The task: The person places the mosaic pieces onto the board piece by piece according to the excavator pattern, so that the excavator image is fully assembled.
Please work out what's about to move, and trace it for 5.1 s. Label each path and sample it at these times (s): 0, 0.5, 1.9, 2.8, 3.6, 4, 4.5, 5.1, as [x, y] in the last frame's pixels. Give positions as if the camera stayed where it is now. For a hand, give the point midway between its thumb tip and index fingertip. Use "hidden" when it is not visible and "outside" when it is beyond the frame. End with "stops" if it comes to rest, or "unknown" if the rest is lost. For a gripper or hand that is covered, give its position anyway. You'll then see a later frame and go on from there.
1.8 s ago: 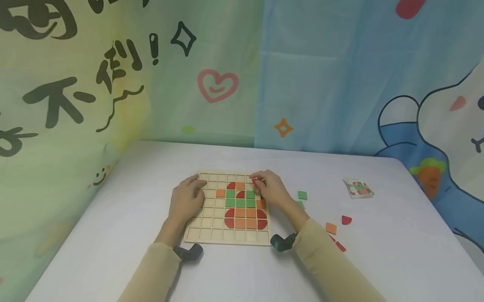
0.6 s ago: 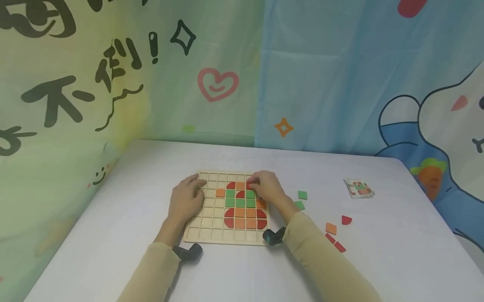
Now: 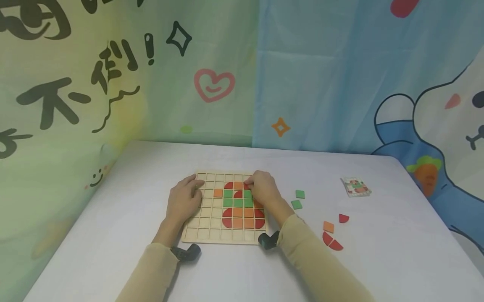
green square tile: [300, 194] [300, 194] hidden [297, 191] [280, 174] [231, 180] [209, 191] [208, 194]
right hand: [252, 182] [254, 183] [301, 185] [300, 190] [285, 173] [237, 179] [216, 187] [215, 190]

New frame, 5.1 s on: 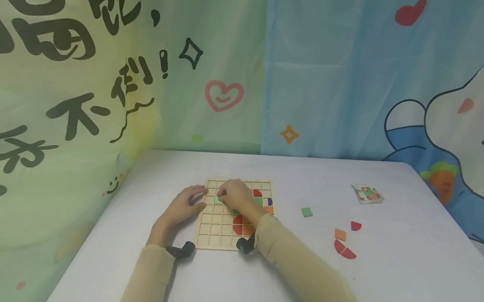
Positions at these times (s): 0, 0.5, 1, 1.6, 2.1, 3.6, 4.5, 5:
orange square tile: [340, 234] [340, 234] [340, 234] [340, 235] [331, 231] [283, 221] stops
red quarter-circle tile: [339, 246] [339, 246] [339, 246] [339, 246] [339, 246] [338, 245] [297, 226] [247, 189]
right hand: [225, 196] [244, 197] [324, 218] [339, 233] [333, 231] [336, 245] [298, 231] [251, 192]

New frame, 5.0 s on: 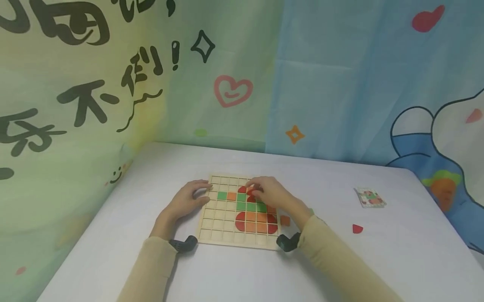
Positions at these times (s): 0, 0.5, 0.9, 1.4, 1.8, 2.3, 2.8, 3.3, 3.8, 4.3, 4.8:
green square tile: [311, 211] [311, 211] [311, 211] [311, 211] [311, 211] [311, 212] [310, 212] [310, 212] [277, 202] [219, 205] [210, 203]
red quarter-circle tile: [251, 187] [219, 188] [213, 193] stops
right hand: [255, 190] [223, 186] [220, 189] [220, 191] [225, 189] [291, 200] [312, 211] [311, 210] [280, 202] [224, 203] [216, 204]

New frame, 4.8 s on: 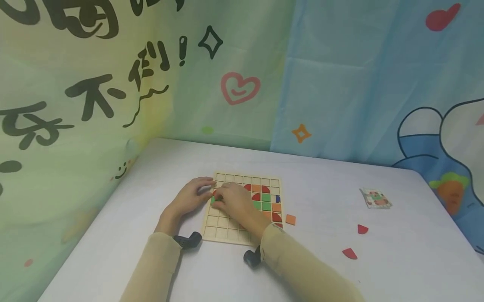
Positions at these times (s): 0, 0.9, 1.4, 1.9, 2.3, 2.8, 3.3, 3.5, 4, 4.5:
orange square tile: [290, 220] [291, 219] [291, 219] [292, 218] [296, 232] [296, 232] [296, 227] [296, 222] [244, 208] [214, 208]
right hand: [221, 201] [272, 205] [293, 216] [293, 216] [283, 206] [299, 224] [299, 224] [298, 220] [251, 204] [222, 205]

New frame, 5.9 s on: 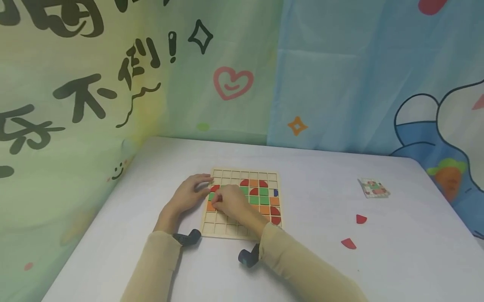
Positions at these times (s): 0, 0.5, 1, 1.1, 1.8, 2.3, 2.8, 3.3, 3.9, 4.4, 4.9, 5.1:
red quarter-circle tile: [349, 243] [349, 243] [348, 244] [349, 243] [343, 238] [309, 216] [260, 208] [216, 214] [210, 216] stops
right hand: [218, 204] [272, 219] [342, 237] [343, 238] [340, 238] [306, 218] [262, 207] [223, 209] [217, 212] [221, 211] [312, 197] [349, 204]

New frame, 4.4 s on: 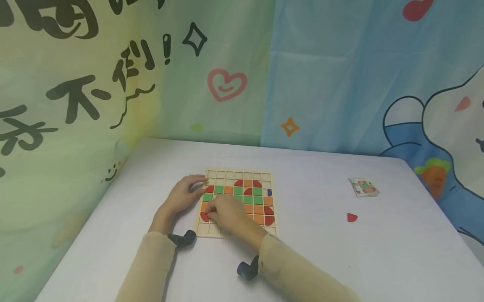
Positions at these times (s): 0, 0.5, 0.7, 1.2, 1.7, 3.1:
right hand: [215, 211] [305, 196] [340, 203] [352, 214] [342, 210] unknown

